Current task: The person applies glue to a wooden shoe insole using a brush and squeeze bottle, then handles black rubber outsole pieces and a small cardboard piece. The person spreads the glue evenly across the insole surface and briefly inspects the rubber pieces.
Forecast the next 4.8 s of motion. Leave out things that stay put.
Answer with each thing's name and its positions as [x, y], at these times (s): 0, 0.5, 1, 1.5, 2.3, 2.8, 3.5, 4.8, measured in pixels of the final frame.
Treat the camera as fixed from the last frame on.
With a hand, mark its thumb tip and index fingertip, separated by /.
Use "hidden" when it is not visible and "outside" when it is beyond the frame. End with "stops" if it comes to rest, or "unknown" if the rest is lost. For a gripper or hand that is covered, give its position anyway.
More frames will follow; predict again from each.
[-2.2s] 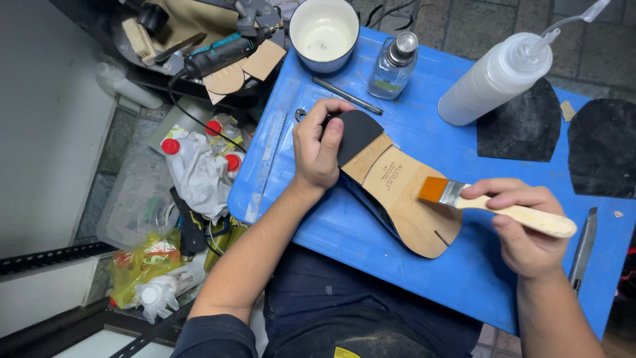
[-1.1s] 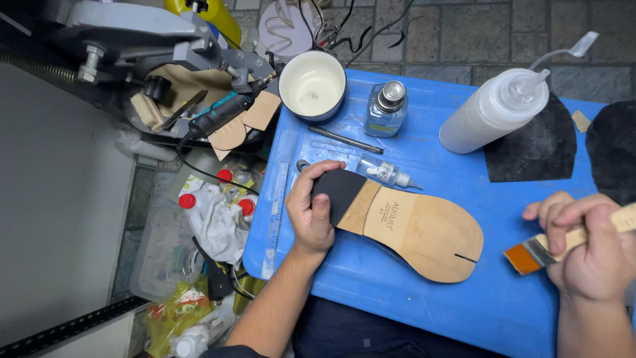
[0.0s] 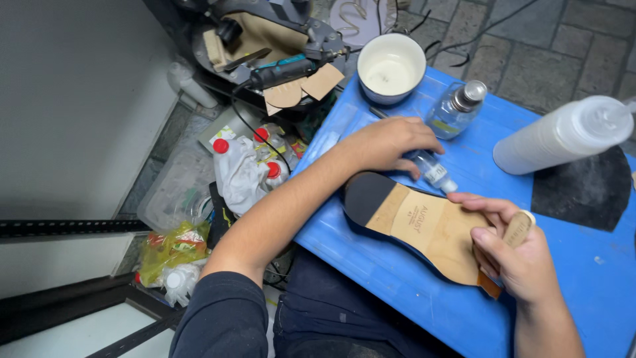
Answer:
shoe with tan sole and black heel: [422, 227] [428, 229] [412, 221] [399, 211] [435, 214] [428, 215] [449, 218] [450, 215]
wooden-handled brush: [505, 254] [509, 252] [487, 242] [476, 234] [529, 202] [560, 218] [596, 260] [597, 264]
large white squeeze bottle: [561, 137] [561, 137] [561, 137] [561, 137] [561, 137] [593, 159] [617, 214] [611, 216]
small needle-tip glue bottle: [432, 170] [313, 131] hidden hidden hidden hidden hidden hidden
left hand: [415, 178]/[438, 152] [324, 149]/[318, 119] unknown
right hand: [476, 229]/[468, 206] [483, 232]/[475, 211] [463, 218]/[455, 201] [452, 212]/[444, 195] [622, 162]/[515, 138] outside/[579, 153] [585, 233]/[613, 194] [576, 222]/[610, 192]

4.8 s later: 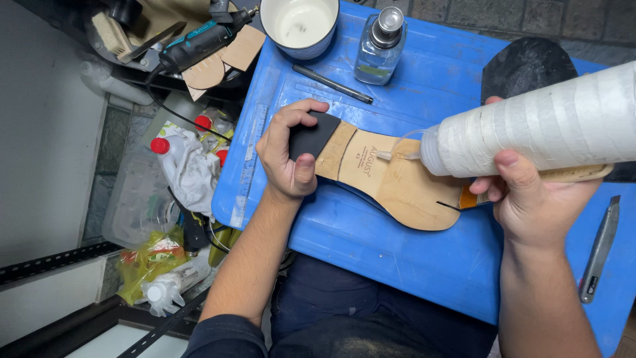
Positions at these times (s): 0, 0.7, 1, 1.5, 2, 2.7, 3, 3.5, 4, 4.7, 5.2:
shoe with tan sole and black heel: [376, 170] [386, 170] [389, 169] [389, 166] [384, 168] [372, 163] [354, 161] [356, 160] [362, 156] [359, 155] [355, 155]
wooden-handled brush: [532, 184] [579, 219] [589, 230] [593, 239] [571, 235] [520, 175] [477, 117] [480, 179] [511, 210] [460, 140] [438, 115]
large white squeeze bottle: [537, 127] [580, 168] [596, 180] [607, 189] [596, 185] [535, 107] [487, 57] [477, 45] stops
left hand: [311, 152]/[309, 118] [315, 151]/[313, 118] [317, 150]/[314, 118] [317, 149]/[312, 118] [320, 143]/[314, 117] [308, 125]/[295, 114] [291, 116]/[278, 108] [293, 121]/[282, 114] [300, 123]/[288, 115] stops
right hand: [501, 144]/[537, 100] [555, 178]/[588, 146] [571, 186]/[589, 164] [586, 196]/[594, 177] [607, 197]/[573, 184] [602, 107]/[532, 103] [510, 61]/[428, 76] [505, 116]/[471, 118] [509, 208]/[521, 203] [461, 134]/[458, 132] [413, 126]/[429, 104]

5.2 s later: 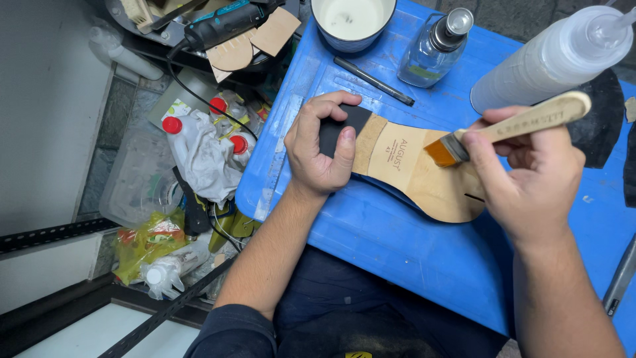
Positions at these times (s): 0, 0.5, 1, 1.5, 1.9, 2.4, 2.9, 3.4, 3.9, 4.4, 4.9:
wooden-handled brush: [502, 130] [510, 102] [498, 138] [497, 106] [498, 102] [513, 101] [507, 104] [514, 106] [523, 101] [512, 112] [544, 118]
right hand: [472, 138]/[493, 117] [480, 104]/[501, 89] [467, 139]/[482, 126] [466, 106]/[484, 97] [467, 103]/[489, 96] [478, 97]/[504, 91] [476, 98]/[499, 95] [473, 103]/[498, 95] [482, 105]/[501, 95] [479, 118]/[497, 102] [500, 123]/[515, 112]

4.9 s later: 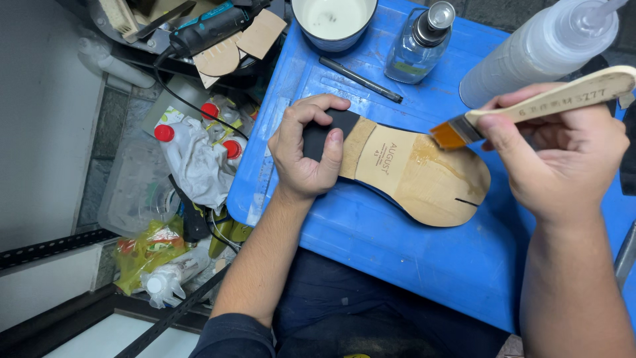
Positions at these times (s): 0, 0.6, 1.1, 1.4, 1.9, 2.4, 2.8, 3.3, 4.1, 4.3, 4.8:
wooden-handled brush: [529, 108] [550, 127] [536, 144] [543, 161] [559, 160] [588, 158] [556, 174] [575, 190] [571, 213] [560, 229] [569, 231]
left hand: [338, 125]/[324, 116] [340, 123]/[326, 115] [340, 120]/[325, 113] [341, 118]/[324, 111] [337, 114]/[323, 108] [340, 114]/[324, 107] [341, 113]/[326, 106] stops
right hand: [485, 116]/[500, 104] [517, 126]/[535, 114] [513, 138]/[528, 130] [524, 152]/[538, 146] [531, 155]/[541, 149] [551, 152]/[563, 148] [534, 174]/[549, 162] [552, 182]/[565, 184] [549, 205]/[575, 207] [529, 206]/[553, 216] [538, 202]/[568, 213]

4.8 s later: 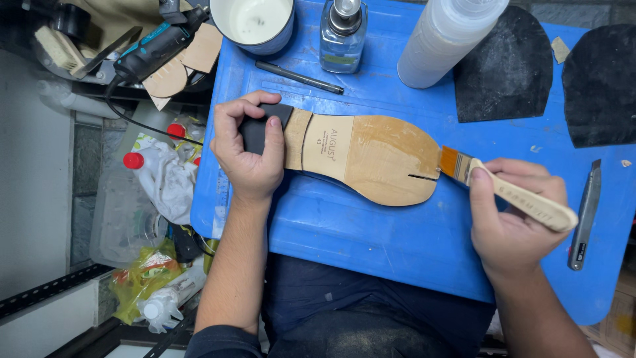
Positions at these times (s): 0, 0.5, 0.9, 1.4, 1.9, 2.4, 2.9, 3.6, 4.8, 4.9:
wooden-handled brush: [505, 190] [500, 174] [510, 176] [462, 198] [474, 194] [479, 186] [526, 171] [476, 193] [459, 181] [449, 181]
right hand: [474, 168]/[501, 174] [480, 166]/[500, 173] [488, 166]/[507, 173] [434, 181]/[451, 185] [451, 184]/[472, 187] [453, 170]/[474, 178] [499, 156]/[525, 164] [447, 178]/[462, 181] [448, 195]/[434, 165] [441, 194]/[428, 158]

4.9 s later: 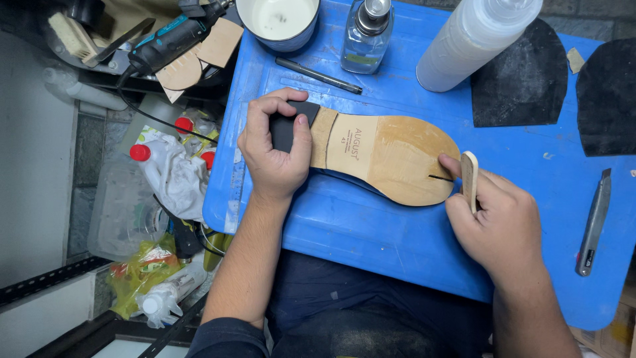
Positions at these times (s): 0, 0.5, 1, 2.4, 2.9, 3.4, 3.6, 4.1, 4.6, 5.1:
wooden-handled brush: [469, 185] [479, 183] [458, 181] [451, 188] [451, 183] [449, 179] [434, 166] [504, 173] [455, 160] [520, 169]
right hand: [460, 198]/[448, 161] [464, 189]/[449, 158] [453, 181]/[437, 162] [431, 171]/[438, 163] [433, 167]/[440, 163] [431, 166]/[441, 162] [423, 171]/[439, 160] [478, 152]/[483, 167] [431, 164]/[437, 154] [499, 157]/[501, 164]

